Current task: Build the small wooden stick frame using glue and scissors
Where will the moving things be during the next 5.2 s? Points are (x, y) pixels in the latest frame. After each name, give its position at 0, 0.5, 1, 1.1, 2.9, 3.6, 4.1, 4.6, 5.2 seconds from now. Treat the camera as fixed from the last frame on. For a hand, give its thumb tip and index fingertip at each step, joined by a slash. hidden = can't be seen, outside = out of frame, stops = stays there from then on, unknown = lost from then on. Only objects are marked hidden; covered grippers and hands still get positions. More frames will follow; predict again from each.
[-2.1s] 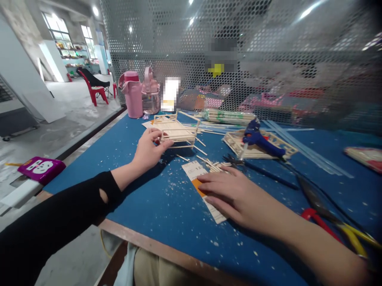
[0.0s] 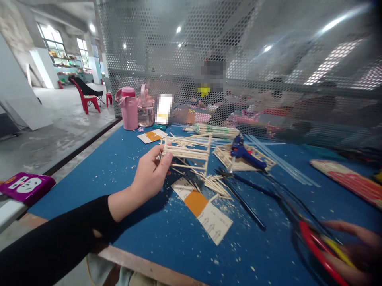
small wooden stick frame: (187, 154) (189, 158) (193, 156) (193, 157) (196, 158) (199, 167) (203, 173) (206, 172) (202, 174)
scissors with red and yellow handles: hidden (248, 176) (244, 206) (239, 202) hidden (249, 155) (255, 156) (256, 159) (255, 159)
left hand: (173, 153)/(175, 147) (178, 162)/(179, 144) (173, 157)/(178, 152) (172, 158)/(179, 153) (175, 160)/(182, 155) (182, 170)/(188, 161) (167, 169)/(172, 161) (196, 175)/(192, 175) (173, 158)/(168, 146)

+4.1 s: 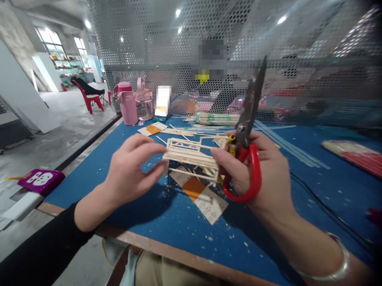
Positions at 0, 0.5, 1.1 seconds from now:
left hand: (161, 158)/(164, 150) (187, 162)/(185, 162) (166, 147)/(163, 137)

